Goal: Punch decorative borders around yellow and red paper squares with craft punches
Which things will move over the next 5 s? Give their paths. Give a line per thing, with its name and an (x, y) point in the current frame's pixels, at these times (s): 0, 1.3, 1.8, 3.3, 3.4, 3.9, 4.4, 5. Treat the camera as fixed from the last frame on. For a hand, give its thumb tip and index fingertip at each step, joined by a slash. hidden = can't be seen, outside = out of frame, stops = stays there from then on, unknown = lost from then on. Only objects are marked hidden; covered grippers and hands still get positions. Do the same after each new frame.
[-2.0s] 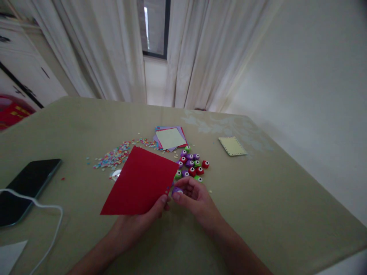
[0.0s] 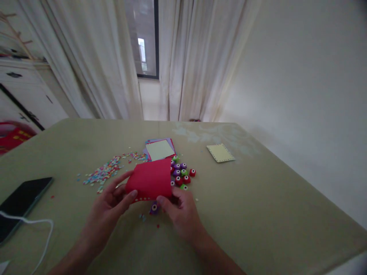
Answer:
red paper square: (150, 180) (114, 163) (120, 164) (120, 169) (118, 169) (112, 164) (98, 159) (95, 159)
bunch of colourful craft punches: (179, 173) (168, 184) (175, 176) (169, 186) (169, 188) (162, 194) (131, 203) (119, 203)
left hand: (140, 191)/(133, 172) (106, 169)/(101, 175) (110, 172)/(105, 175) (110, 176)/(110, 175) (109, 176)/(108, 175) (105, 170)/(99, 179) (94, 168)/(89, 175) (89, 167)/(83, 175)
right hand: (156, 197)/(159, 204) (167, 170)/(168, 162) (170, 159)/(171, 154) (165, 168)/(161, 168) (164, 170)/(160, 169) (161, 166)/(158, 171) (129, 162)/(130, 170) (113, 233)/(122, 182)

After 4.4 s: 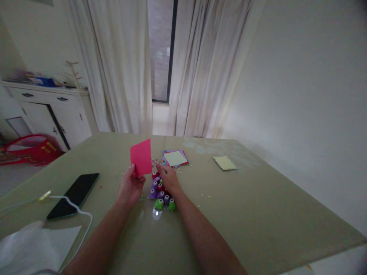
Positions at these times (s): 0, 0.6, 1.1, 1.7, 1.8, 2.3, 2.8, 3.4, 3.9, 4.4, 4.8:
red paper square: (141, 157) (140, 157) (133, 155) (144, 154) (139, 152) (153, 156) (161, 165) (158, 173) (161, 174) (162, 175) (166, 174)
bunch of colourful craft punches: (161, 192) (157, 187) (145, 178) (149, 177) (159, 164) stops
green craft punch: hidden hidden hidden hidden (156, 185) (159, 187) (177, 195) (188, 185) (187, 185) (188, 185) (187, 188)
left hand: (138, 164)/(136, 167) (136, 162)/(134, 167) (129, 161)/(129, 163) (135, 161)/(129, 171) (133, 160)/(128, 169) (150, 167)/(144, 168) (165, 176)/(157, 171) (167, 184)/(163, 189) (170, 184)/(164, 187) (169, 188)/(163, 191) (173, 186)/(168, 189)
right hand: (157, 163)/(154, 171) (147, 215)/(153, 177) (138, 190)/(144, 170) (141, 180)/(148, 163) (150, 175)/(156, 163) (157, 195)/(158, 185) (177, 200)/(173, 190) (190, 178)/(184, 180) (185, 182)/(183, 183) (182, 188)/(181, 183) (182, 190)/(179, 186)

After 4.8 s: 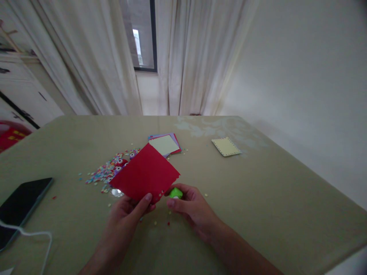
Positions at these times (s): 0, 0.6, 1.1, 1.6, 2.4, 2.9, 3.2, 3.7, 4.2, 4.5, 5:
red paper square: (145, 174) (149, 178) (152, 182) (153, 183) (153, 183) (154, 185) (143, 175) (131, 168) (81, 156) (117, 156) (122, 164)
green craft punch: (175, 194) (174, 197) (174, 192) (174, 193) (172, 193) (174, 193) (174, 188) (188, 176) (192, 168) stops
red craft punch: hidden hidden hidden hidden hidden hidden hidden hidden (140, 179) (139, 181) (164, 194)
left hand: (154, 195)/(151, 193) (158, 196)/(154, 192) (162, 201)/(158, 208) (163, 202)/(160, 208) (162, 201)/(159, 209) (164, 204)/(160, 213) (155, 193)/(154, 197) (146, 187)/(145, 192) (107, 170)/(111, 172) (122, 176)/(122, 179) (135, 182)/(136, 179)
right hand: (166, 204)/(164, 190) (165, 208)/(162, 192) (172, 191)/(172, 196) (170, 189)/(172, 198) (169, 190)/(171, 198) (168, 190)/(171, 198) (170, 189)/(172, 182) (189, 168)/(188, 168) (194, 171)/(190, 163) (142, 191)/(138, 175) (164, 197)/(164, 192)

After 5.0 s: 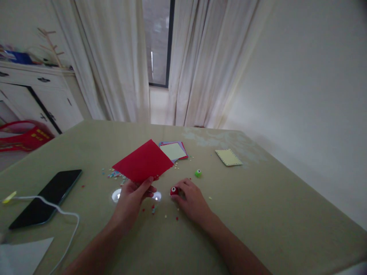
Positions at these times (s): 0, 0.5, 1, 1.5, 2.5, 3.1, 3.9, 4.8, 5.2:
red paper square: (143, 162) (150, 170) (153, 172) (155, 173) (157, 174) (160, 177) (161, 178) (161, 178) (159, 176)
red craft punch: (174, 192) (181, 178) (179, 182) (180, 183) (180, 185) (182, 184) (181, 185) stops
left hand: (154, 177)/(152, 177) (163, 186)/(162, 186) (166, 186)/(164, 194) (168, 188)/(164, 194) (169, 189)/(165, 193) (170, 192)/(168, 192) (169, 194)/(167, 196) (170, 195)/(169, 197) (169, 191)/(166, 194)
right hand: (173, 197)/(173, 192) (179, 183)/(176, 174) (174, 190)/(174, 183) (175, 190)/(175, 185) (174, 190)/(174, 186) (177, 186)/(176, 188) (176, 185)/(176, 191) (176, 184)/(178, 191) (174, 186)/(174, 190)

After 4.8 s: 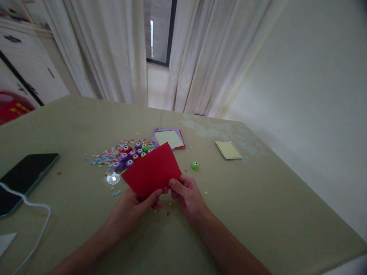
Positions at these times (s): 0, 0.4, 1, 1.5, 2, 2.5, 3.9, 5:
red paper square: (153, 170) (150, 168) (112, 150) (103, 146) (124, 153) (135, 161) (136, 160) (142, 164)
red craft punch: (174, 182) (172, 182) (189, 168) (190, 165) stops
red craft punch: hidden hidden (151, 161) (149, 161) (167, 183) (175, 175) (171, 179) (174, 180)
left hand: (162, 190)/(160, 191) (160, 186)/(157, 187) (134, 163)/(136, 170) (131, 160)/(128, 173) (143, 168)/(142, 175) (152, 179)/(145, 192) (153, 177)/(147, 188) (157, 181)/(151, 190)
right hand: (169, 180)/(171, 185) (166, 182)/(167, 184) (189, 169)/(184, 165) (149, 174)/(147, 155) (162, 181)/(165, 179) (172, 176)/(170, 169) (168, 182)/(169, 171) (170, 180)/(174, 171)

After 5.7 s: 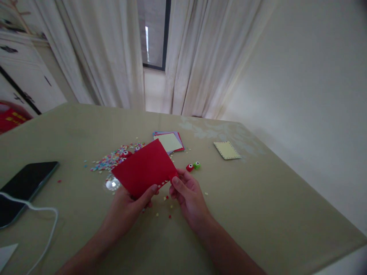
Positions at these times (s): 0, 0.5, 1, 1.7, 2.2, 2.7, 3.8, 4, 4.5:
red paper square: (145, 168) (147, 169) (149, 169) (151, 171) (135, 162) (111, 156) (139, 159) (144, 163) (137, 158)
red craft punch: (174, 178) (174, 179) (174, 179) (175, 180) (174, 179) (183, 172) stops
purple craft punch: hidden hidden hidden hidden hidden hidden (166, 182) (171, 177) (168, 178)
left hand: (158, 185)/(149, 198) (158, 186)/(152, 195) (158, 187)/(154, 194) (160, 189)/(155, 198) (151, 180)/(148, 191) (135, 171)/(131, 187) (143, 176)/(138, 189) (151, 183)/(145, 189) (142, 174)/(140, 179)
right hand: (172, 177)/(171, 172) (169, 179)/(169, 179) (169, 179)/(169, 181) (170, 178)/(171, 184) (168, 181)/(173, 177) (181, 174)/(176, 162) (166, 185)/(164, 179) (169, 179)/(166, 174) (164, 182)/(165, 174)

